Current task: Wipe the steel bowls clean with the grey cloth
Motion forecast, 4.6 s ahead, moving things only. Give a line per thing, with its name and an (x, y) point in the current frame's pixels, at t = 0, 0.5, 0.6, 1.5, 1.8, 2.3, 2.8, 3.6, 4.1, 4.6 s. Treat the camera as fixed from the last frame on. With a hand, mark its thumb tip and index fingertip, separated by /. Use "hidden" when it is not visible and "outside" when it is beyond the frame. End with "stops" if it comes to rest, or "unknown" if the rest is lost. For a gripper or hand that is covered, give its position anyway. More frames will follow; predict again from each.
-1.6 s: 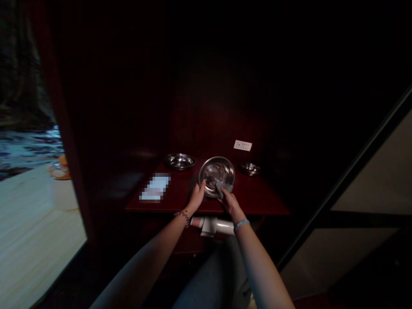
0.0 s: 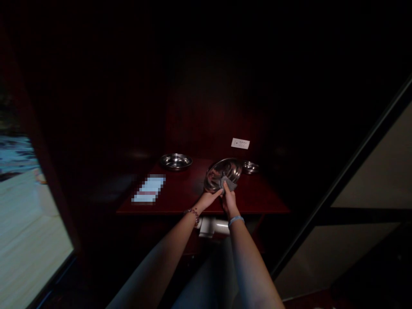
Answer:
large steel bowl: (223, 175) (220, 174) (217, 174) (211, 174) (211, 173) (221, 170) (219, 171) stops
grey cloth: (228, 184) (223, 185) (223, 185) (223, 184) (223, 185) (228, 183) (218, 183) (218, 189) stops
left hand: (223, 191)/(221, 188) (212, 181)/(213, 180) (208, 180)/(209, 179) (201, 180)/(201, 179) (202, 179)/(203, 178) (220, 187)/(219, 182) (211, 180)/(213, 182) stops
right hand: (224, 183)/(222, 181) (220, 183)/(218, 181) (220, 183)/(218, 181) (219, 184)/(218, 185) (220, 184)/(218, 186) (224, 183)/(222, 182) (214, 184)/(212, 188) (216, 186)/(214, 182) stops

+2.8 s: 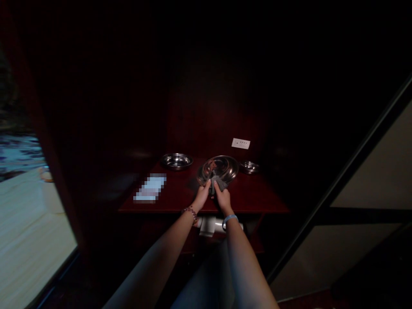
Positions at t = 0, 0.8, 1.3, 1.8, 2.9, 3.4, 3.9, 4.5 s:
right hand: (215, 184)/(212, 187) (216, 186)/(214, 182) (217, 186)/(215, 183) (217, 186)/(215, 181) (218, 185)/(217, 181) (222, 184)/(221, 179) stops

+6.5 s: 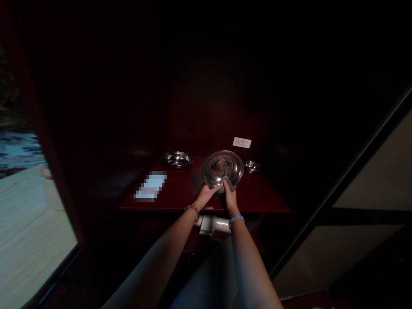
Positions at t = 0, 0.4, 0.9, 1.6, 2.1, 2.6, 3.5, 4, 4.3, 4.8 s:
left hand: (221, 185)/(220, 179) (217, 182)/(217, 179) (211, 181)/(213, 182) (220, 185)/(219, 179) (214, 182)/(213, 177) (218, 183)/(218, 179) unknown

